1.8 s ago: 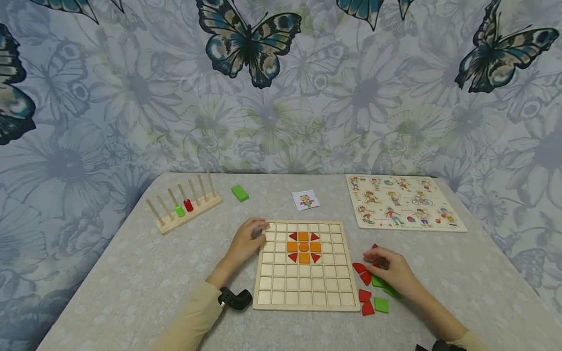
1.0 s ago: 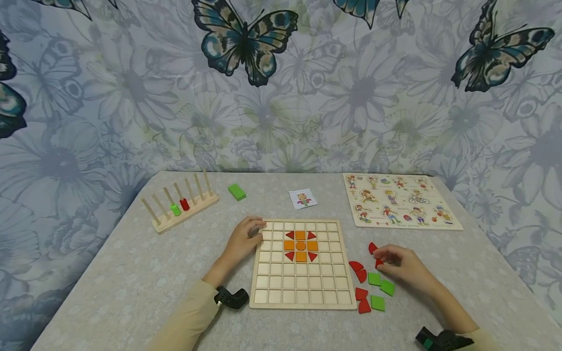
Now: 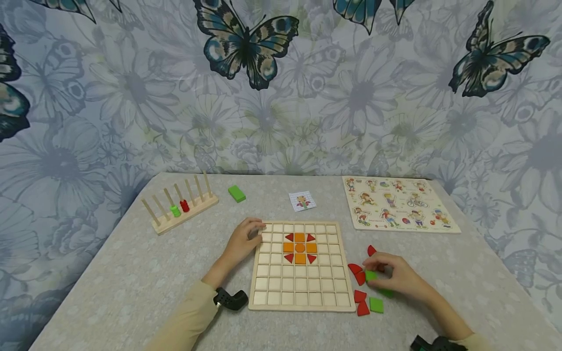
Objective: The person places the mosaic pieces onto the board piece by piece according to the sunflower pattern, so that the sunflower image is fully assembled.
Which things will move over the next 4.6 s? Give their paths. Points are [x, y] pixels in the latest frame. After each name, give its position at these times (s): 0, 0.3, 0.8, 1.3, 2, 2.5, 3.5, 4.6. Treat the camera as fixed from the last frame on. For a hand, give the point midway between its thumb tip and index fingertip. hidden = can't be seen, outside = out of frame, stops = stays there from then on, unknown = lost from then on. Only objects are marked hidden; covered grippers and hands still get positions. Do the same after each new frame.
green square tile: [371, 276] [354, 268] [305, 268] [300, 271] stops
green square tile: [387, 292] [387, 292] [387, 292] [387, 292] [387, 290] [387, 289] [348, 278] [301, 283]
right hand: [357, 273] [341, 266] [292, 268] [289, 270] [343, 267] [368, 284] [338, 276] [291, 285]

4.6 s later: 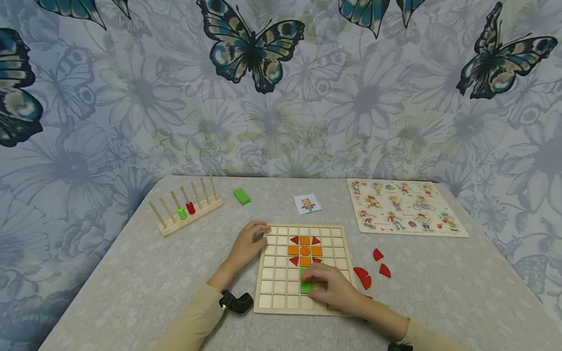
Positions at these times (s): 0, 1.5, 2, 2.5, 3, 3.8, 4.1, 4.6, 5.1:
green square tile: [384, 305] [382, 301] [332, 295] [306, 299] stops
red quarter-circle tile: [378, 254] [378, 254] [378, 254] [378, 254] [378, 254] [378, 254] [377, 254] [353, 260] [320, 274]
right hand: [296, 288] [365, 298] [318, 294] [292, 302] [293, 303] [365, 253] [366, 251] [343, 257] [309, 272]

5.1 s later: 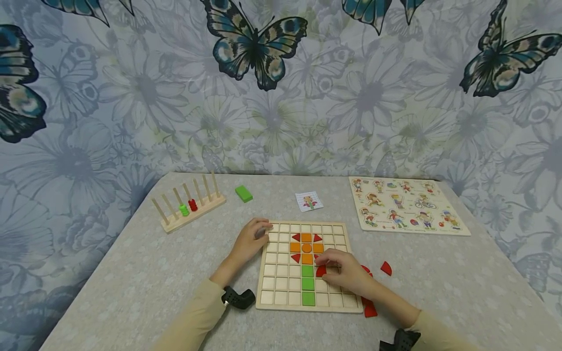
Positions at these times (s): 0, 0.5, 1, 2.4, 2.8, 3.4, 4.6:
red quarter-circle tile: [386, 268] [386, 268] hidden [344, 267] [332, 271] stops
right hand: [310, 269] [312, 268] [347, 260] [331, 265] [318, 270] [342, 264] [349, 264]

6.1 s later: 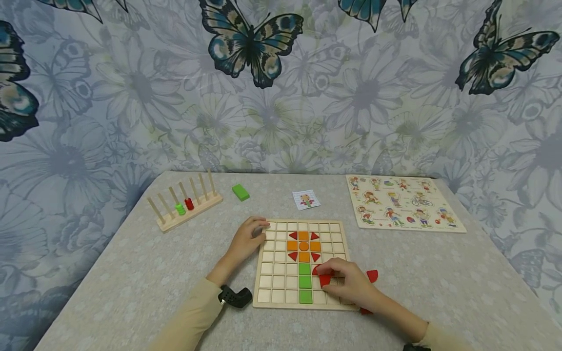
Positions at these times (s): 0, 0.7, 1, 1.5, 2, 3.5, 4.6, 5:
red quarter-circle tile: [372, 276] [372, 276] [372, 276] [372, 276] [369, 277] [365, 279] [297, 266] [279, 267]
right hand: [311, 279] [308, 279] [309, 276] [348, 267] [358, 271] [357, 274] [287, 265] [269, 265]

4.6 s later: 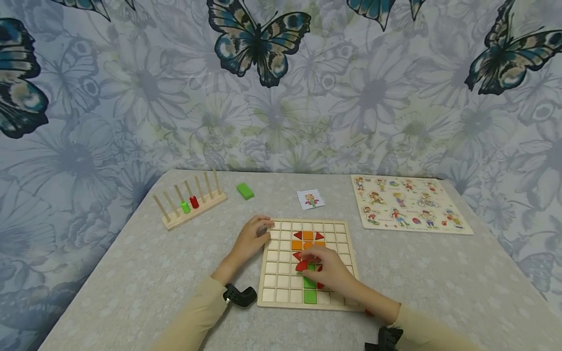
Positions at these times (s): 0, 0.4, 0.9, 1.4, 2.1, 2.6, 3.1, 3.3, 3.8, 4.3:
red quarter-circle tile: [302, 266] [284, 267] stops
red quarter-circle tile: [369, 295] [369, 295] [369, 295] [369, 295] [371, 278] [374, 276] [374, 276] [372, 275] [334, 266] [298, 267]
right hand: [292, 265] [274, 265] [288, 258] [345, 274] [359, 276] [361, 273] [360, 273] [361, 271] [323, 262] [285, 264]

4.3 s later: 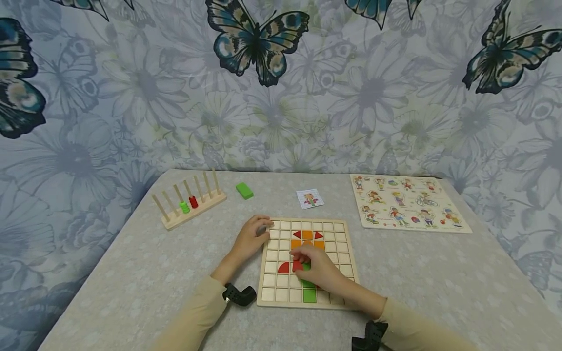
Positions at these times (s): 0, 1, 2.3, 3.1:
red quarter-circle tile: [371, 306] [371, 306] [359, 274] [295, 278]
right hand: [284, 263] [350, 286] [345, 270] [280, 278]

